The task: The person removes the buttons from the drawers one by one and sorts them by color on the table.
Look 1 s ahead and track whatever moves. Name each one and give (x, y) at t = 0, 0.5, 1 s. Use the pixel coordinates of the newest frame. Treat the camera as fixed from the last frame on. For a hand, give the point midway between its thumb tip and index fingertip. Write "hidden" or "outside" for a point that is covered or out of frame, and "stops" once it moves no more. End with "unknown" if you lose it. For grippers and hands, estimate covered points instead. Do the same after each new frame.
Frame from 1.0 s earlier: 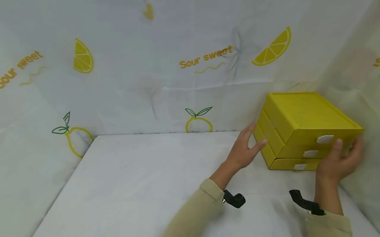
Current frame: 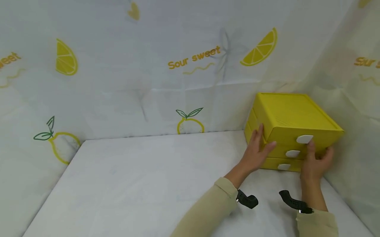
yellow three-drawer cabinet: (291, 131) (287, 133) (276, 134)
yellow drawer with white handle: (304, 137) (298, 140) (285, 141)
yellow drawer with white handle: (292, 152) (287, 154) (275, 156)
right hand: (323, 140) (322, 143) (305, 143)

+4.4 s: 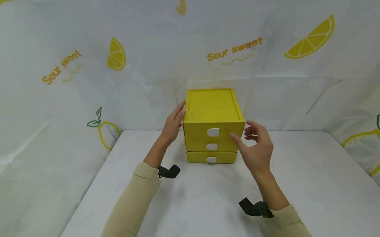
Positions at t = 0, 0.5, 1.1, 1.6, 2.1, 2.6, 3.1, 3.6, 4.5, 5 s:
yellow drawer with white handle: (213, 131) (213, 131) (212, 130) (212, 134) (214, 139) (216, 144) (216, 145) (214, 149) stops
left hand: (190, 105) (194, 106) (194, 108) (193, 108) (191, 108) (191, 115) (190, 117) stops
right hand: (244, 128) (219, 132) (213, 131) (215, 137) (216, 147) (219, 157) (224, 156) (235, 153) (233, 153) (224, 144)

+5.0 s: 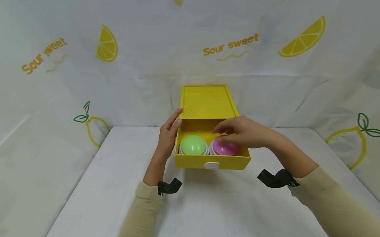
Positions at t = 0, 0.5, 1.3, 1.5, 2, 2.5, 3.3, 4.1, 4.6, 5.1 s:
pink button with white base: (224, 147) (225, 146) (227, 141) (236, 124) (263, 116) (266, 129) (257, 142) (256, 143) stops
right hand: (221, 140) (222, 148) (224, 138) (239, 117) (271, 107) (275, 121) (267, 134) (263, 135) (260, 137) (256, 140)

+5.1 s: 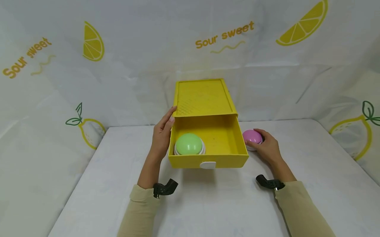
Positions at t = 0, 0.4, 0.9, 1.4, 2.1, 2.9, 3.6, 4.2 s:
green button with white base: (189, 145) (189, 145) (189, 145) (189, 145) (188, 144) (191, 144) (219, 124) (260, 121)
right hand: (256, 135) (255, 135) (258, 118) (219, 124) (191, 143) (191, 142) (222, 116) (267, 115)

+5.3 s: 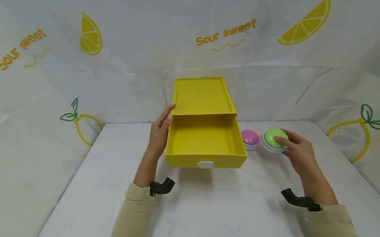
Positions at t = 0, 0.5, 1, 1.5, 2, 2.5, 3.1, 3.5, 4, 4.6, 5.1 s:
green button with white base: (275, 140) (265, 152) (259, 157) (256, 159) (256, 159) (255, 160) stops
right hand: (282, 133) (272, 144) (264, 150) (262, 152) (260, 152) (257, 156) (260, 142) (248, 156) (219, 167) (212, 164) (213, 150)

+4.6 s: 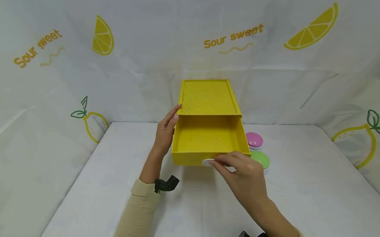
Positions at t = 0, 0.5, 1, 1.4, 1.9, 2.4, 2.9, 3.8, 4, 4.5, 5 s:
yellow drawer with white handle: (211, 142) (210, 137) (209, 131) (210, 127) (209, 123) stops
yellow drawer with white handle: hidden hidden (206, 140) (206, 140) (206, 140) (206, 138) (207, 138) (208, 148) (208, 151) (208, 156) (207, 156)
right hand: (217, 163) (218, 150) (217, 139) (216, 129) (216, 125) (213, 135) (211, 141) (213, 158) (213, 164) (214, 173) (222, 152)

